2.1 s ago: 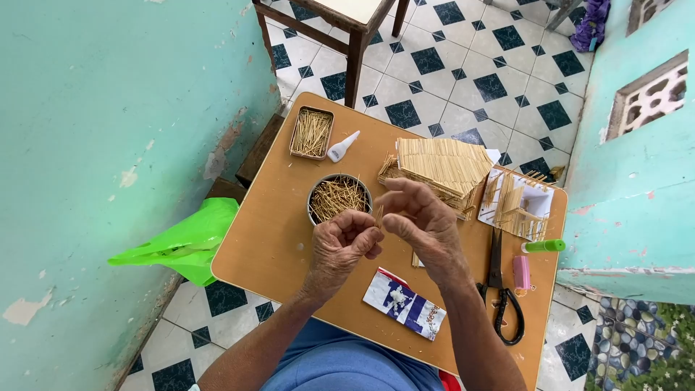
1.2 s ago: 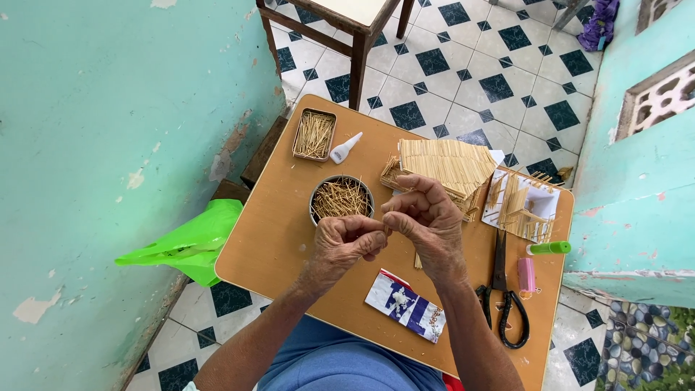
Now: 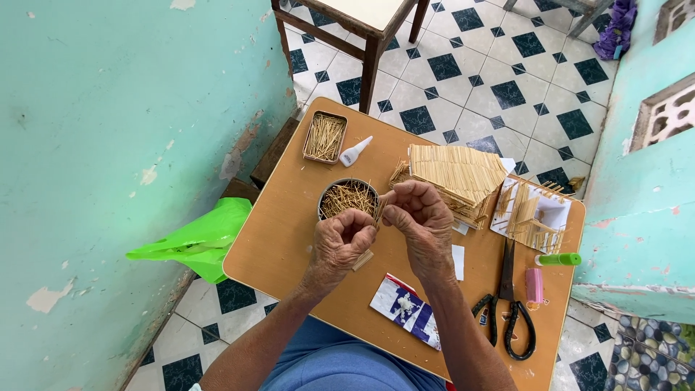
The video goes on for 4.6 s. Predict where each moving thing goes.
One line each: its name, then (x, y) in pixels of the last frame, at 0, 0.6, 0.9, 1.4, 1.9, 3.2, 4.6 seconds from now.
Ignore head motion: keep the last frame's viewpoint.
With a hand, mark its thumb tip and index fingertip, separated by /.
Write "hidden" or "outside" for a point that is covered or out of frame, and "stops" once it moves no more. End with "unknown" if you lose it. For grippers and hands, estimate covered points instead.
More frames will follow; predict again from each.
small bunch of thin wooden sticks: (378, 215) (374, 217) (333, 226) (294, 224) (312, 218) (332, 227) (374, 237)
left hand: (379, 230)/(377, 227) (372, 222)/(371, 221) (328, 222)/(329, 219) (304, 240)/(305, 236) (322, 227)/(319, 225) (332, 223)/(331, 223) (370, 237)/(369, 235)
right hand: (384, 207)/(397, 189) (380, 200)/(389, 185) (383, 154)/(384, 147) (340, 118)/(331, 111) (367, 159)/(365, 152) (382, 216)/(382, 200) (376, 245)/(383, 241)

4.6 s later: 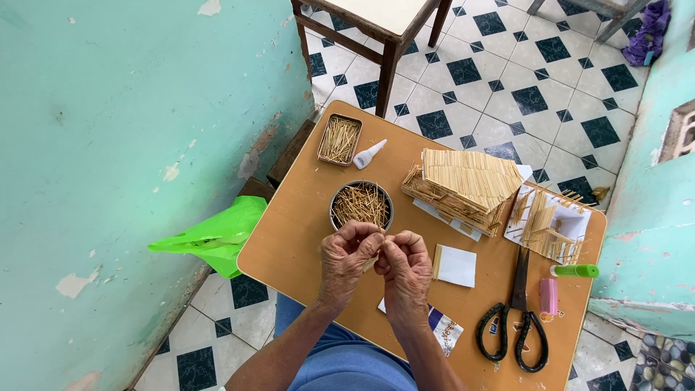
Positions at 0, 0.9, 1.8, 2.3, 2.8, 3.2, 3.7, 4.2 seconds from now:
small bunch of thin wooden sticks: (386, 237) (393, 237) (398, 249) (361, 238) (342, 229) (342, 226) (353, 224) (385, 224)
left hand: (382, 236)/(381, 234) (390, 242)/(392, 237) (397, 242)/(397, 241) (358, 233)/(362, 239) (333, 221)/(335, 226) (334, 220)/(335, 224) (351, 222)/(352, 228) (388, 229)/(387, 232)
right hand: (387, 244)/(395, 241) (405, 237)/(402, 233) (394, 260)/(407, 217) (404, 243)/(405, 225) (395, 216)/(391, 210) (394, 215)/(394, 216) (406, 204)/(408, 205) (386, 219)/(394, 219)

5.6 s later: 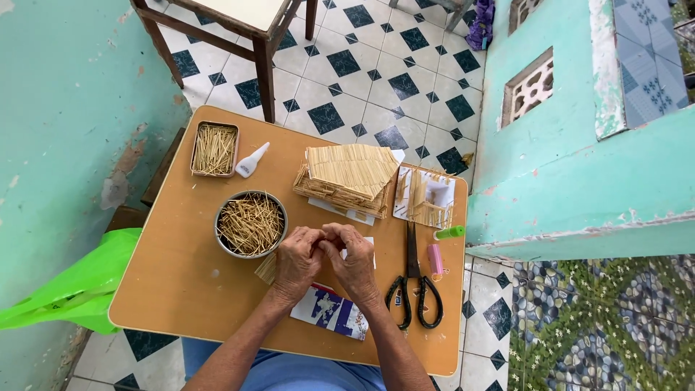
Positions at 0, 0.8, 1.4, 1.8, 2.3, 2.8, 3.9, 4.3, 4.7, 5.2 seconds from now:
pink plastic block: (435, 258) (435, 258) (435, 258) (435, 258) (435, 258) (439, 260) (432, 211) (410, 204) (415, 187) (395, 212)
small bunch of thin wooden sticks: hidden hidden hidden (332, 237) (357, 233) (346, 235) (385, 221) (381, 216) (383, 214) (368, 210)
left hand: (325, 241)/(325, 242) (322, 245)/(323, 244) (324, 241)/(325, 244) (330, 241)/(332, 243) (351, 241)/(353, 240) (341, 245)/(345, 244) (375, 235)/(380, 230) (371, 229)/(378, 224) (373, 226)/(377, 224) (362, 219)/(365, 219)
right hand: (322, 240)/(324, 226) (321, 237)/(321, 236) (321, 240)/(326, 233) (332, 238)/(339, 226) (373, 235)/(388, 213) (436, 266)/(444, 264) (428, 218)/(443, 208) (402, 214)/(421, 201) (410, 195)/(424, 186) (386, 209)/(402, 204)

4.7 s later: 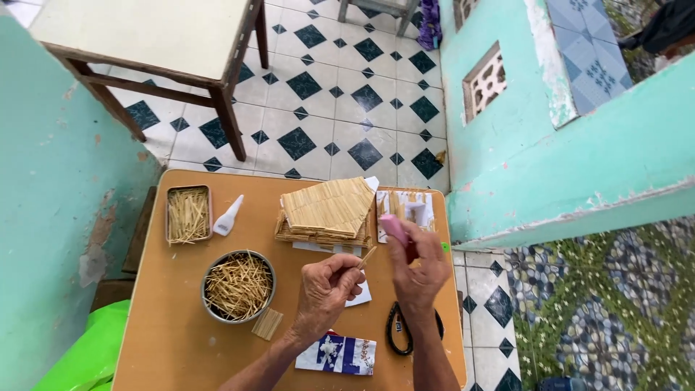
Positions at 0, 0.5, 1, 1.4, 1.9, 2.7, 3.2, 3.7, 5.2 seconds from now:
pink plastic block: (393, 228) (378, 259) (355, 282) (370, 285) (420, 266) (392, 335) (393, 304) (387, 320) (440, 312)
small bunch of thin wooden sticks: (367, 256) (352, 255) (362, 270) (369, 282) (379, 297) (389, 366) (382, 329) hidden (382, 317)
left hand: (360, 270)/(364, 267) (347, 266)/(351, 265) (350, 283)/(354, 280) (355, 291)/(360, 288) (370, 307)/(372, 306) (385, 369)/(400, 366) (381, 333)/(384, 326) (388, 323)/(390, 322) (372, 329)/(373, 329)
right hand: (389, 236)/(402, 225) (369, 256)/(383, 250) (353, 286)/(361, 275) (364, 284)/(373, 275) (418, 271)/(440, 254) (399, 368)/(393, 356) (388, 327)/(387, 316) (382, 327)/(393, 313) (439, 324)/(454, 311)

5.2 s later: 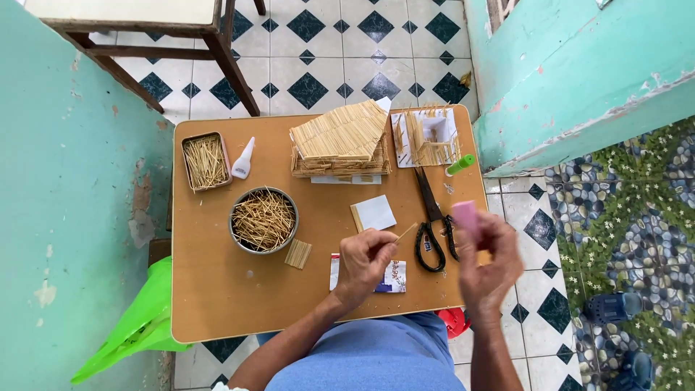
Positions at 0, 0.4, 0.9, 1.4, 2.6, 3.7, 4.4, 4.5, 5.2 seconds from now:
pink plastic block: (466, 218) (462, 216) (445, 247) (408, 243) (468, 218) (474, 214) (455, 200) stops
small bunch of thin wooden sticks: (406, 231) (409, 237) (420, 252) hidden (408, 240) hidden hidden hidden (382, 244)
left hand: (397, 243)/(398, 243) (402, 253)/(404, 252) (410, 259)/(413, 260) (404, 247)/(404, 253) (403, 251)/(405, 252) unknown
right hand: (466, 231)/(482, 216) (457, 226)/(465, 217) (447, 260)/(454, 248) (406, 253)/(415, 239) (471, 226)/(482, 215) (473, 221)/(486, 214) (458, 203)/(466, 195) (455, 201)/(462, 192) (471, 209)/(470, 207)

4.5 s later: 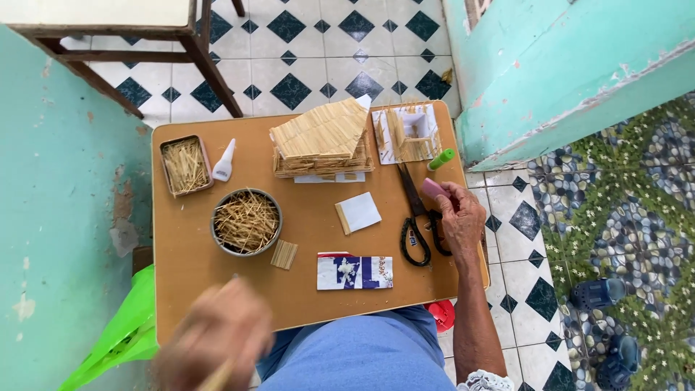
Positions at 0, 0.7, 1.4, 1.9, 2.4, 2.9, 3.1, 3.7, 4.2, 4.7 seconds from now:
small bunch of thin wooden sticks: hidden (365, 239) (384, 250) (380, 245) (367, 243) (368, 251) (366, 252) (330, 231) (334, 221) (334, 218)
single thin wooden stick: hidden hidden hidden hidden (375, 254) (368, 242) (365, 237) (357, 224) (348, 221) (348, 219)
right hand: (437, 193)/(443, 184) (451, 200)/(451, 198) (386, 244)/(385, 242) (382, 240)/(384, 234) (381, 248)/(385, 241) (373, 262)/(376, 262) (374, 266)/(375, 267) (365, 233)/(363, 229) (352, 223)/(352, 217) (353, 222)/(351, 215)

